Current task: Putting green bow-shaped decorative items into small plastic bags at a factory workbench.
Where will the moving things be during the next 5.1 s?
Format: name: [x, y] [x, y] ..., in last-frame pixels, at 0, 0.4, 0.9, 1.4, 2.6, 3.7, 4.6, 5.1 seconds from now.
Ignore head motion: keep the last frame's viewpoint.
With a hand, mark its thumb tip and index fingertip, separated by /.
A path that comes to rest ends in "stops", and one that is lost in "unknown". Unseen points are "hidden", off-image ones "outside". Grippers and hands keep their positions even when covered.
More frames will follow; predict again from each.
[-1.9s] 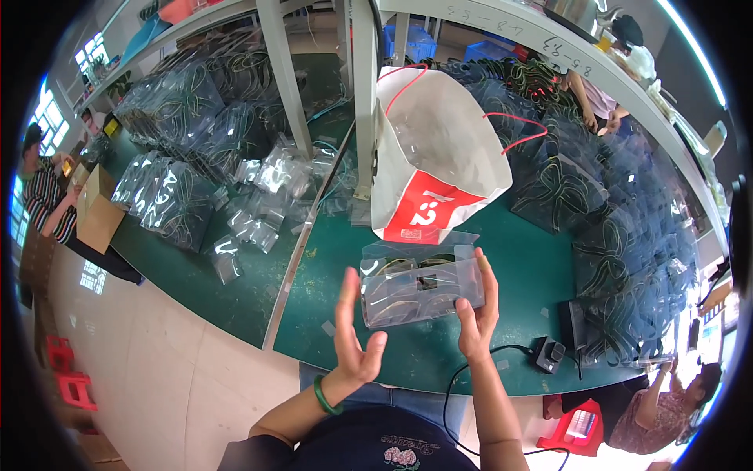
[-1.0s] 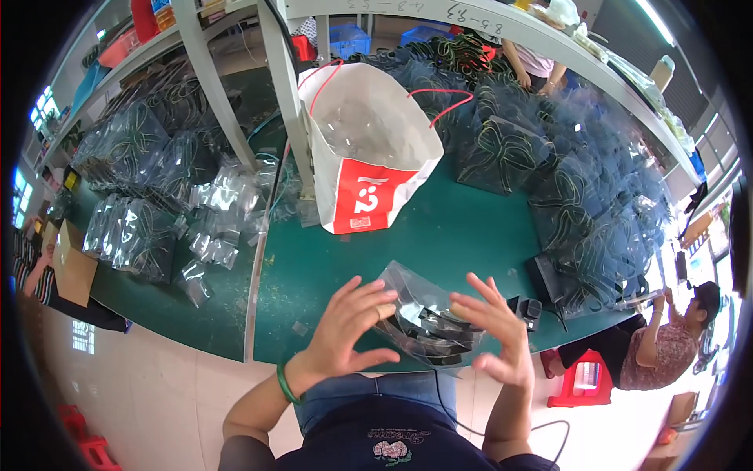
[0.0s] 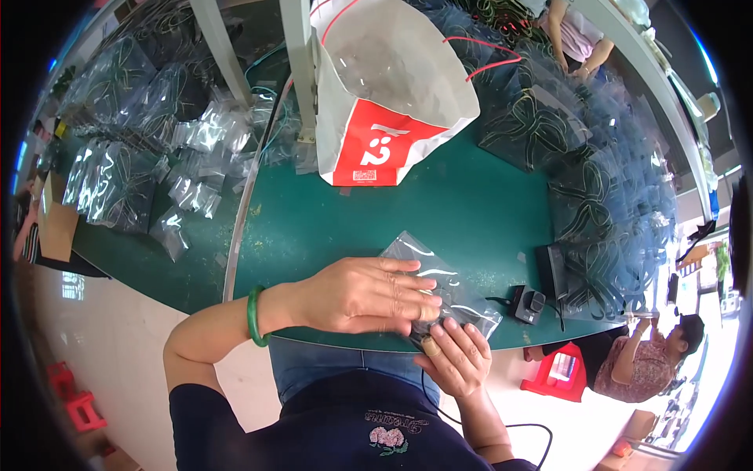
clear plastic box of green bows: [433, 294] [435, 284] [434, 280] [449, 308] [440, 316] [133, 82] hidden hidden
clear plastic box of green bows: [527, 127] [527, 127] [527, 127] [527, 127] [527, 127] [527, 127] [466, 234] [438, 262]
small clear plastic strip: hidden hidden hidden hidden hidden hidden [300, 151] [265, 152]
left hand: [400, 334]/[428, 318] [396, 343]/[432, 326] [362, 318]/[404, 294] [394, 355]/[416, 282] [401, 340]/[416, 284] [114, 92]/[112, 64] [290, 166]/[295, 147] [287, 177]/[287, 167]
right hand: [413, 355]/[424, 342] [411, 356]/[422, 342] [437, 356]/[446, 340] [442, 317]/[457, 283] [435, 313]/[434, 298] [480, 284]/[482, 273] [485, 267]/[478, 256] [399, 391]/[397, 390]

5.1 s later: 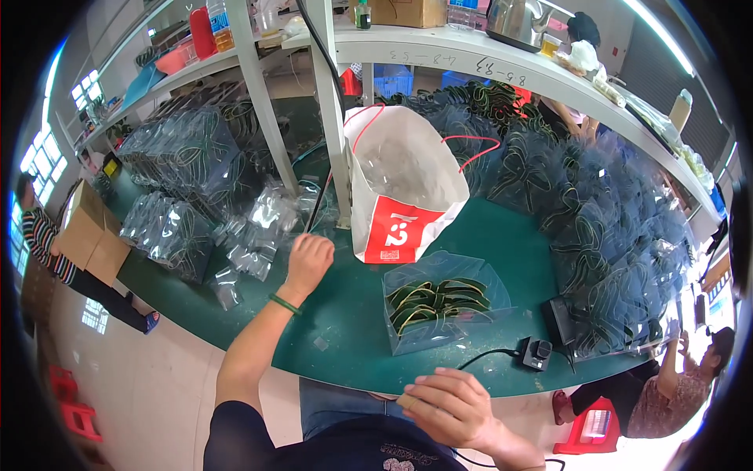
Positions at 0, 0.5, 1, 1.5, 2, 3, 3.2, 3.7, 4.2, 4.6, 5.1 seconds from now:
clear plastic box of green bows: [439, 304] [439, 304] [439, 304] [439, 304] [439, 304] [439, 304] [439, 304] [439, 304] [415, 335] [418, 335] [422, 337]
small clear plastic strip: [313, 232] [358, 356] [386, 350] [430, 314] [493, 281] [450, 300] [447, 308] [444, 306] [431, 306] [427, 308] [419, 323]
left hand: [329, 253]/[330, 245] [338, 346]/[342, 336] [356, 345]/[362, 339] [388, 322]/[393, 314] [422, 261]/[426, 235] [439, 329]/[424, 291] [426, 314]/[429, 302] [418, 311]/[419, 305] [388, 377]/[384, 331] [394, 372]/[387, 334] [395, 370]/[388, 337]
right hand: [409, 406]/[405, 397] [371, 362]/[375, 337] [399, 371]/[412, 353] [449, 338]/[460, 319] [493, 300]/[516, 268] [472, 314]/[484, 275] [452, 321]/[468, 285] [441, 328]/[446, 306] [434, 335]/[426, 321] [437, 333]/[443, 325] [429, 347]/[435, 335]

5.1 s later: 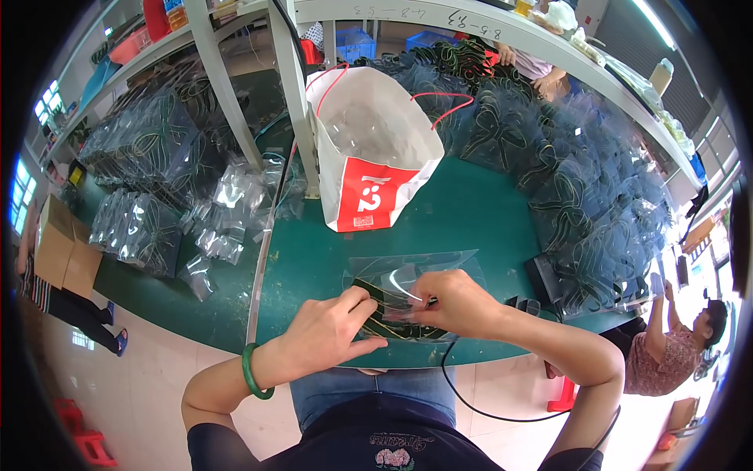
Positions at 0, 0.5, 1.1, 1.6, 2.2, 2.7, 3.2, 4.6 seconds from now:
clear plastic box of green bows: [406, 306] [408, 300] [414, 295] [416, 294] [415, 294] [413, 295] [412, 295] [407, 289]
left hand: [383, 345]/[371, 310] [390, 346]/[373, 314] [398, 340]/[379, 314] [392, 334]/[385, 314] [392, 342]/[387, 319] [386, 335]/[383, 308] [357, 328]/[372, 299] [377, 302]/[379, 295]
right hand: [415, 316]/[420, 303] [410, 313]/[418, 300] [412, 312]/[420, 300] [410, 308]/[421, 301] [409, 305]/[419, 300] [411, 302]/[416, 296] [408, 307]/[418, 299] [410, 284]/[405, 273]

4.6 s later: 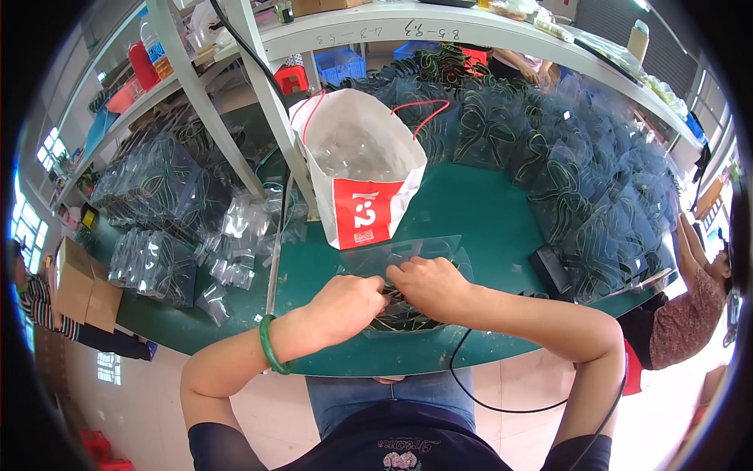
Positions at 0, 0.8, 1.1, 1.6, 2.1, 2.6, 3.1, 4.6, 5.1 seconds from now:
clear plastic box of green bows: [406, 297] [403, 296] [403, 296] [397, 299] [396, 301] [398, 299] [399, 296] [376, 303] [376, 303]
left hand: [378, 311]/[380, 305] [378, 316]/[381, 303] [383, 321]/[385, 302] [383, 326]/[382, 305] [382, 311]/[366, 305] [364, 323]/[365, 315] [363, 325]/[365, 316] [300, 345]/[304, 338] [306, 344]/[311, 339]
right hand: [409, 291]/[404, 281] [409, 283]/[406, 263] [408, 283]/[405, 267] [410, 287]/[413, 284] [397, 312]/[391, 295] [386, 321]/[384, 293] [379, 321]/[383, 292] [390, 186]/[394, 185] [401, 146]/[402, 141]

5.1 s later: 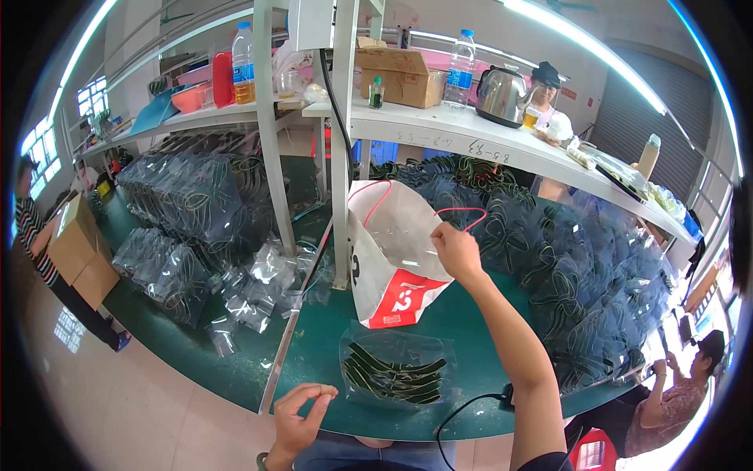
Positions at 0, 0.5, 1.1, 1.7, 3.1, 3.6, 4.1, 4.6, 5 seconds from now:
small clear plastic strip: [421, 245] [440, 367] [423, 354] [426, 355] [424, 364] [409, 380] [416, 380] stops
left hand: [326, 396]/[331, 392] [400, 380]/[379, 325] [409, 367]/[412, 348] [405, 373]/[406, 347] [399, 379]/[400, 369] [394, 384]/[389, 380] [402, 379]/[396, 373] [397, 392]/[391, 387] [401, 380]/[401, 369]
right hand: [436, 242]/[437, 238] [445, 324]/[447, 317] [426, 367]/[431, 341] [439, 366]/[448, 355] [444, 369]/[445, 363] [436, 385]/[432, 370] [438, 382]/[437, 366] [441, 384]/[438, 371] [446, 387]/[438, 375]

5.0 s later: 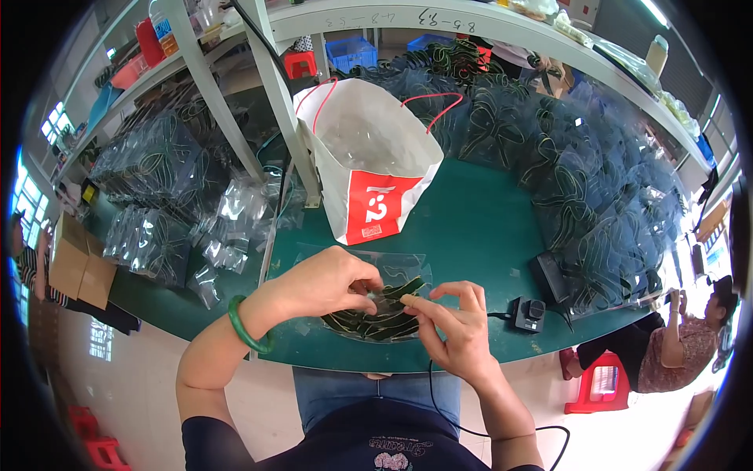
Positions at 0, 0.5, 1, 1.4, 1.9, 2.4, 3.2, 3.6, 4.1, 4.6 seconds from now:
left hand: [373, 305]/[372, 292] [381, 321]/[377, 309] [379, 305]/[380, 295] [384, 305]/[379, 292] [367, 305]/[385, 302] [361, 306]/[370, 309] [358, 290]/[375, 280] [365, 297]/[383, 289] [367, 303]/[377, 295] [365, 309]/[364, 302]
right hand: [425, 312]/[412, 298] [421, 318]/[404, 301] [417, 316]/[404, 299] [405, 316]/[401, 300] [407, 307]/[414, 302] stops

